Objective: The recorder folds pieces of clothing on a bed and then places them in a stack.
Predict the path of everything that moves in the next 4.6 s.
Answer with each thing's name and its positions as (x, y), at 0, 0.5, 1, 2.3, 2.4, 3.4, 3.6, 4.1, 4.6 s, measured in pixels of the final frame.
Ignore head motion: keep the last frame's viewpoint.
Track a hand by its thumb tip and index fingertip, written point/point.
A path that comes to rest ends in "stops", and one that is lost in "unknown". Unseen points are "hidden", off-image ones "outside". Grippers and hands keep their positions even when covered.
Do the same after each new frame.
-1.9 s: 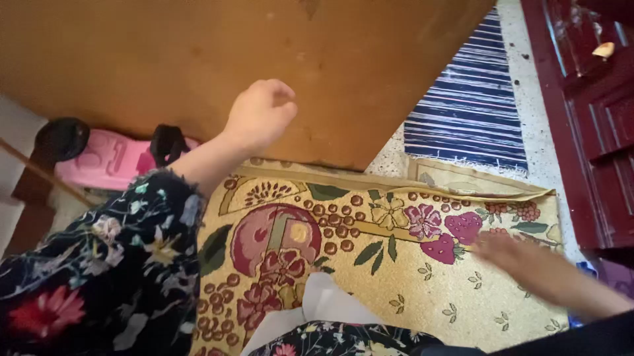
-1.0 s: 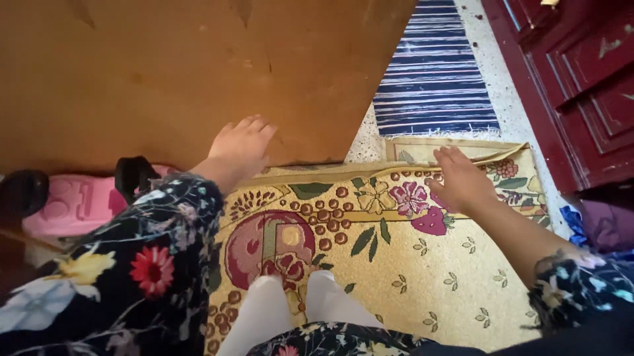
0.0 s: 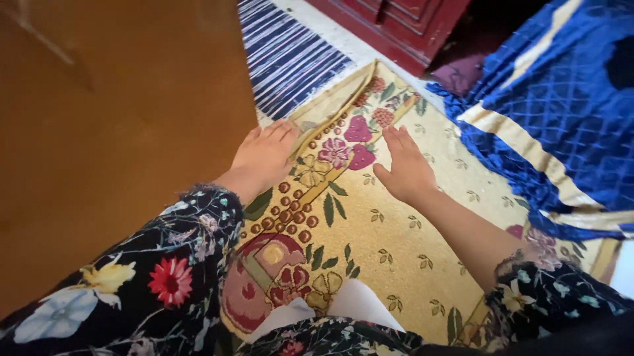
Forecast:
left hand: (286, 160)/(294, 130) (377, 142)/(386, 106) (476, 149)/(491, 112) (602, 172)/(622, 136) (604, 174)/(623, 142) outside outside outside outside
right hand: (376, 166)/(387, 129) (460, 184)/(485, 150) (561, 208)/(604, 182) outside outside outside outside outside outside

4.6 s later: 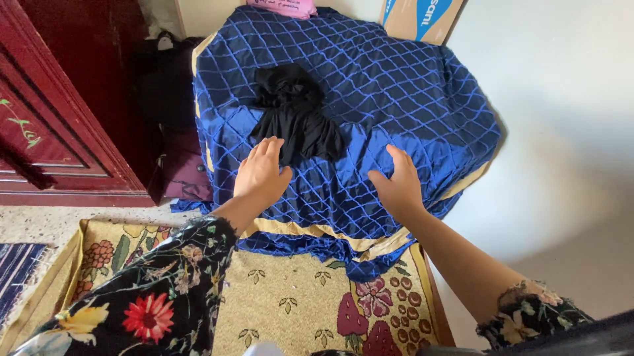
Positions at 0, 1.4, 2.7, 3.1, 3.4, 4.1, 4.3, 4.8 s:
black garment: (296, 116) (296, 116) (311, 108) (332, 103) (357, 104) (346, 98) (340, 89) (361, 76)
left hand: (287, 168)/(279, 139) (274, 89)/(268, 81) (291, 85)/(278, 87) (290, 93)/(278, 88) (343, 85)/(341, 88) (299, 37)/(337, 49) (309, 14)/(354, 23) (361, 15)/(375, 29)
right hand: (372, 173)/(390, 147) (324, 94)/(332, 93) (340, 78)/(334, 82) (376, 69)/(370, 70) (388, 59)/(385, 57) (382, 103)/(376, 112) (372, 96)/(367, 113) (377, 62)/(355, 72)

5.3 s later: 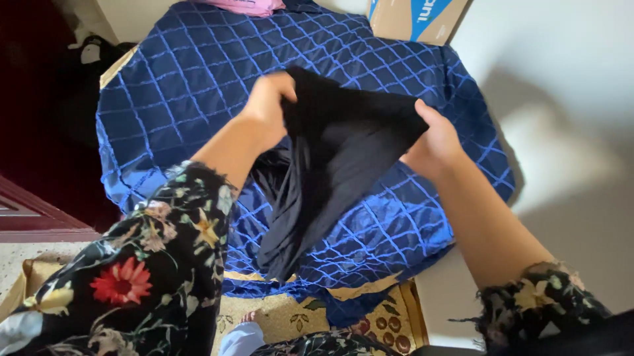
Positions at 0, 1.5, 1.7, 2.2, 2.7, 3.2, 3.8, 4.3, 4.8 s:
black garment: (332, 148) (366, 212) (397, 211) (501, 240) (443, 221) (337, 214) (298, 231) (207, 245) (0, 309)
left hand: (297, 97)/(296, 101) (398, 170)/(380, 113) (441, 161)/(439, 133) (538, 195)/(565, 180) (464, 172)/(483, 157) (356, 153)/(363, 141) (291, 167)/(293, 159) (174, 182)/(166, 172) outside
right hand: (416, 102)/(388, 104) (426, 118)/(413, 133) (461, 139)/(448, 148) (553, 212)/(507, 198) (456, 184)/(428, 183) (356, 177)/(339, 169) (287, 213)/(281, 207) (167, 223)/(167, 225) outside

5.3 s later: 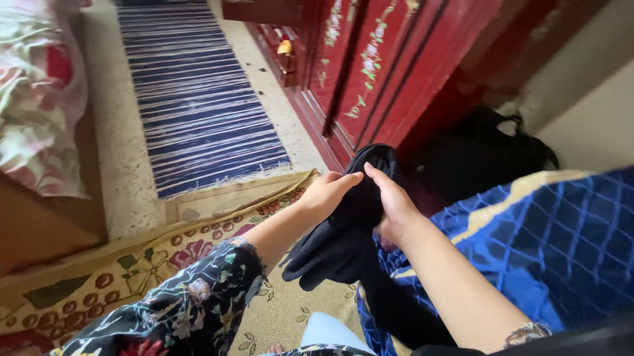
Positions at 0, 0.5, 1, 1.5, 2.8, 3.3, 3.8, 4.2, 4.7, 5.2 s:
black garment: (349, 227) (296, 164) (272, 76) (228, 57) outside outside outside outside outside outside
left hand: (357, 176)/(347, 185) (305, 120)/(298, 129) (273, 37)/(270, 52) (223, 20)/(225, 32) outside outside outside outside outside outside
right hand: (368, 166)/(350, 175) (305, 101)/(292, 112) (270, 28)/(261, 40) (221, 9)/(216, 18) outside outside outside outside outside outside

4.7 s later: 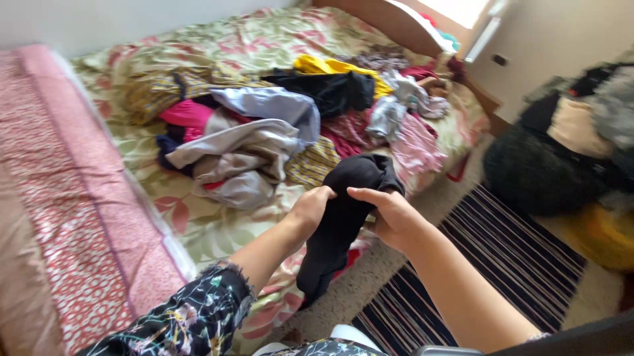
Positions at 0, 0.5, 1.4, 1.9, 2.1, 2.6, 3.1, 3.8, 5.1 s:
black garment: (339, 218) (282, 209) (347, 164) (381, 153) (388, 152) (374, 153) (352, 153) (331, 153) (328, 193)
left hand: (330, 191)/(336, 196) (263, 162)/(273, 172) (343, 114)/(348, 127) (390, 106)/(393, 120) (398, 106)/(401, 118) (379, 105)/(381, 118) (346, 107)/(344, 121) (311, 130)/(305, 130) (274, 170)/(276, 168)
right hand: (354, 191)/(351, 184) (284, 167)/(280, 176) (360, 125)/(355, 132) (404, 117)/(399, 125) (413, 116)/(406, 122) (395, 114)/(389, 124) (370, 124)/(368, 127) (355, 110)/(352, 105) (370, 143)/(368, 147)

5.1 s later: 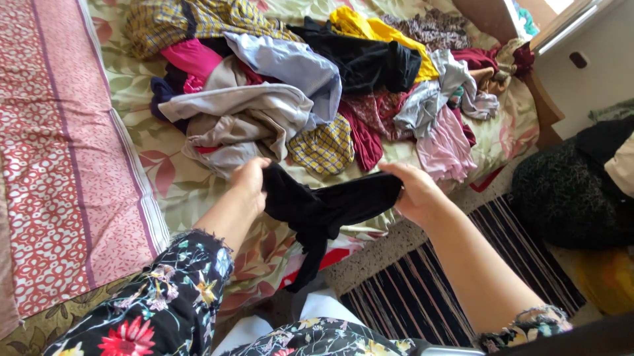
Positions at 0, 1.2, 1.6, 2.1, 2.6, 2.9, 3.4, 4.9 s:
black garment: (322, 208) (307, 265) (353, 284) (420, 351) outside outside outside (470, 307)
left hand: (267, 163)/(269, 161) (265, 217)/(273, 213) (304, 232)/(312, 234) (416, 303)/(428, 299) (476, 327)/(470, 310) (484, 322)/(486, 313) (463, 273)/(454, 269) (400, 142)/(402, 137)
right hand: (387, 163)/(383, 165) (379, 292)/(379, 292) (428, 308)/(410, 314) outside outside outside outside outside

